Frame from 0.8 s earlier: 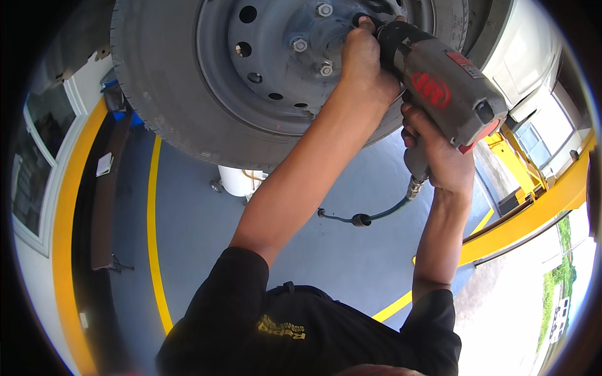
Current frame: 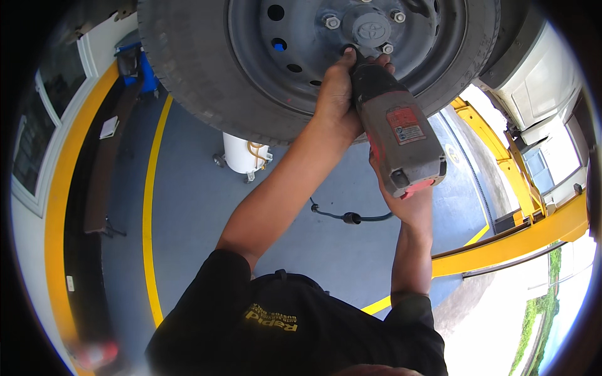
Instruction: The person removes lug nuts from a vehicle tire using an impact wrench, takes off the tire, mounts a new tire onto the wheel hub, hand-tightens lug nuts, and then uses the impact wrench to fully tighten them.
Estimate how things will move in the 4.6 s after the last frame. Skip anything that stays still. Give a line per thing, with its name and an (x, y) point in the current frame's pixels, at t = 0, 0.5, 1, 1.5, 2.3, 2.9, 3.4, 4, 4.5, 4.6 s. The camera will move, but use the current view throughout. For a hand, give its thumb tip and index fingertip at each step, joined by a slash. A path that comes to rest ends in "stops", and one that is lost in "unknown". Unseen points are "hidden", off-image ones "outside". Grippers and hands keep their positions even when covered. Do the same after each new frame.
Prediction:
grey and red impact wrench: (395, 130) (458, 80) (464, 83) (435, 126) (391, 127) (406, 102) (405, 86) (455, 75) (469, 111) (464, 111)
blue air hose with black coupling: (352, 218) (358, 218) (386, 211) (355, 217) (369, 219) (350, 211) (383, 211) (377, 202) (380, 213) (386, 215)
left hand: (346, 51)/(373, 56) outside/(410, 5) (383, 1)/(432, 11) (379, 49)/(404, 58) (349, 44)/(367, 52) (333, 16)/(369, 20) (341, 12)/(375, 13) outside/(416, 3) (406, 36)/(436, 43) (402, 33)/(433, 42)
right hand: (374, 154)/(377, 145) (414, 109)/(420, 102) (425, 112)/(430, 101) (402, 146)/(408, 135) (370, 170)/(379, 143) (372, 146)/(377, 128) (375, 144)/(387, 116) (418, 100)/(427, 86) (436, 131)/(443, 121) (432, 133)/(439, 125)

